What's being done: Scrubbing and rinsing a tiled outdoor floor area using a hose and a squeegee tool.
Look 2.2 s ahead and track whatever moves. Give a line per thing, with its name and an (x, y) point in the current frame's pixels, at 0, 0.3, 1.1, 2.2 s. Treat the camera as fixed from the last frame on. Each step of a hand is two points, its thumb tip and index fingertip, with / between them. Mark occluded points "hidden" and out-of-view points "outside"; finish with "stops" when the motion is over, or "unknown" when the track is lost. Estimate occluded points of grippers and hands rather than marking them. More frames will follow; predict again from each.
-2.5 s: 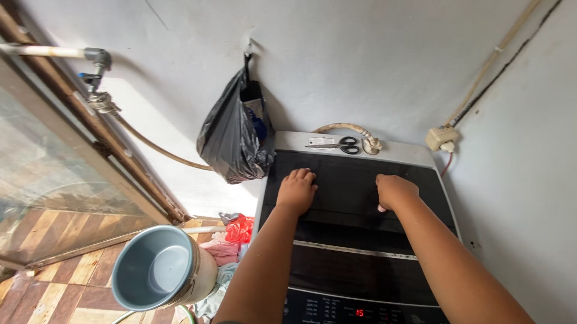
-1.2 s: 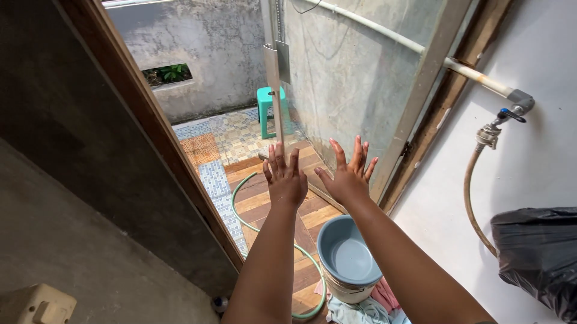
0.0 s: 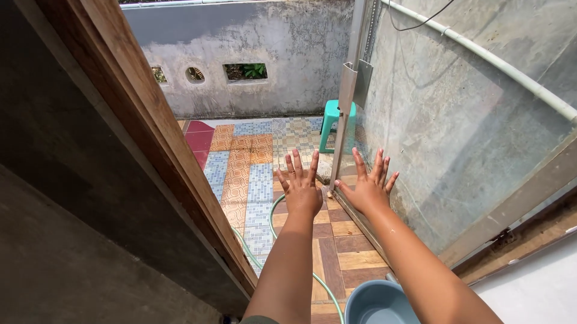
left hand: (314, 188)/(315, 151) (312, 183)/(314, 149) (285, 150)/(284, 125) (267, 131)/(261, 107)
right hand: (335, 183)/(355, 148) (336, 176)/(351, 144) (286, 151)/(296, 124) (277, 127)/(281, 105)

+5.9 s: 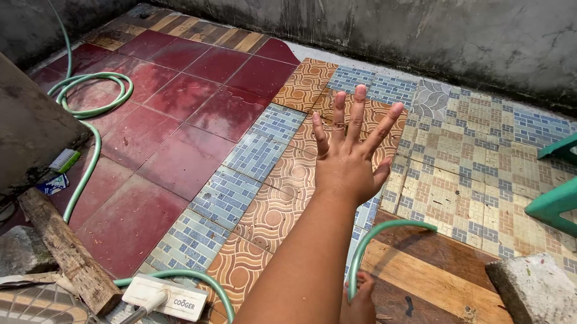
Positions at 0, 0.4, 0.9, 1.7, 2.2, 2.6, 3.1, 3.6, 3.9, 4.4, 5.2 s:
green garden hose: hidden (415, 172) outside outside outside outside outside outside outside outside outside
left hand: (389, 159)/(399, 107) (431, 124)/(418, 46) outside/(408, 10) outside outside outside outside outside outside outside outside

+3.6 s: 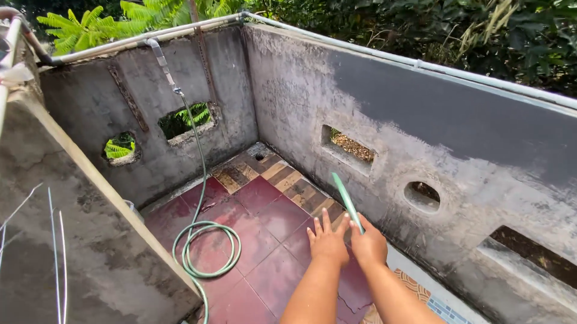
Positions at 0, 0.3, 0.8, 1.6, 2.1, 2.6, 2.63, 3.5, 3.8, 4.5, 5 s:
green garden hose: (352, 211) (340, 197) (329, 182) (282, 140) (255, 120) (248, 116) (247, 116) (255, 129) (258, 132) (263, 142) (267, 150)
blue-handled hose tap valve: (178, 90) (178, 90) (178, 90) (178, 90) (174, 99) (171, 106) (171, 106) (170, 103) (169, 106) (166, 101) (171, 99)
left hand: (342, 256)/(347, 216) (329, 227)/(338, 197) (323, 196)/(329, 180) (263, 147)/(259, 133) (193, 123)/(184, 113) (177, 125)/(173, 125) (178, 126)/(174, 125) (177, 125)/(176, 126) (175, 126)/(173, 127) (168, 119)/(168, 124) (204, 149)/(187, 141)
right hand: (353, 226)/(359, 217) (340, 210)/(347, 202) (329, 193)/(335, 187) (279, 142)/(287, 141) (252, 122)/(259, 121) (245, 118)/(252, 118) (245, 118)/(252, 118) (253, 131)/(259, 131) (255, 134)/(262, 135) (260, 144)/(266, 144) (264, 153)/(271, 153)

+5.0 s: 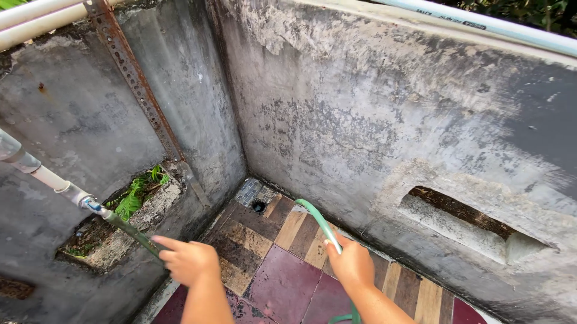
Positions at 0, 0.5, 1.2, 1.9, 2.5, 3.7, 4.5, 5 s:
green garden hose: (327, 231) (384, 266) outside outside outside outside (515, 294) outside
left hand: (194, 242)/(155, 240) (373, 264)/(389, 271) outside outside outside outside outside outside
right hand: (328, 244)/(334, 234) (391, 284)/(393, 272) outside outside outside outside/(510, 320) (506, 302)/(479, 268) (517, 314)/(488, 291)

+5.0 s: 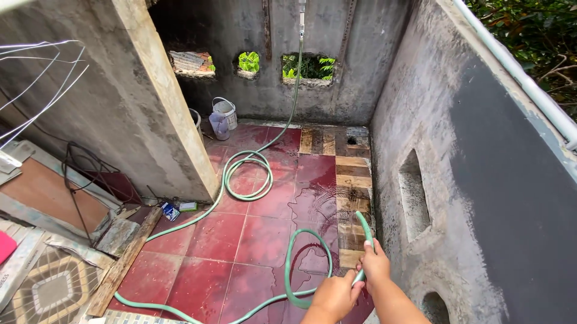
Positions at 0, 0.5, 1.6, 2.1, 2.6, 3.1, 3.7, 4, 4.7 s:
green garden hose: (361, 274) (358, 256) (375, 270) (375, 282) (352, 270) (298, 286) (244, 319) (242, 316) (282, 279)
left hand: (361, 283)/(354, 278) (352, 273)/(348, 265) (367, 293)/(348, 290) (365, 309)/(341, 302) (333, 300)/(319, 291) (266, 318)/(254, 309) outside outside (243, 303)/(241, 296)
right hand: (366, 243)/(373, 238) (372, 221)/(378, 216) (392, 227)/(391, 227) (388, 233)/(385, 232) (374, 227)/(372, 228) (330, 238)/(327, 237) (283, 263)/(283, 260) (282, 258)/(285, 255) (324, 236)/(330, 230)

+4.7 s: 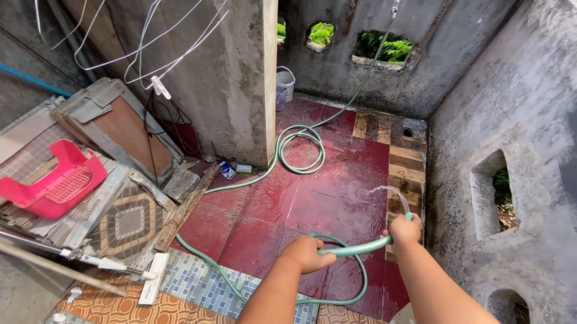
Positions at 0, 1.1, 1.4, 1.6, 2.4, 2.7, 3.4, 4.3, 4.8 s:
green garden hose: (359, 249) (338, 250) (342, 269) (348, 280) (360, 294) (364, 294) (365, 293) (362, 288) (362, 288)
left hand: (330, 262)/(321, 256) (306, 238)/(307, 242) (308, 250)/(308, 253) (315, 259)/(315, 261) (330, 277)/(328, 277) (332, 282)/(332, 281) (333, 277)/(330, 277) (330, 272)/(329, 273) (331, 269)/(328, 272)
right hand: (401, 218)/(405, 214) (388, 226)/(398, 226) (395, 256)/(404, 255) (404, 268)/(413, 268) (403, 255)/(412, 248) (398, 247)/(406, 239) (400, 251)/(406, 244) (409, 259)/(420, 255) (407, 272)/(415, 268)

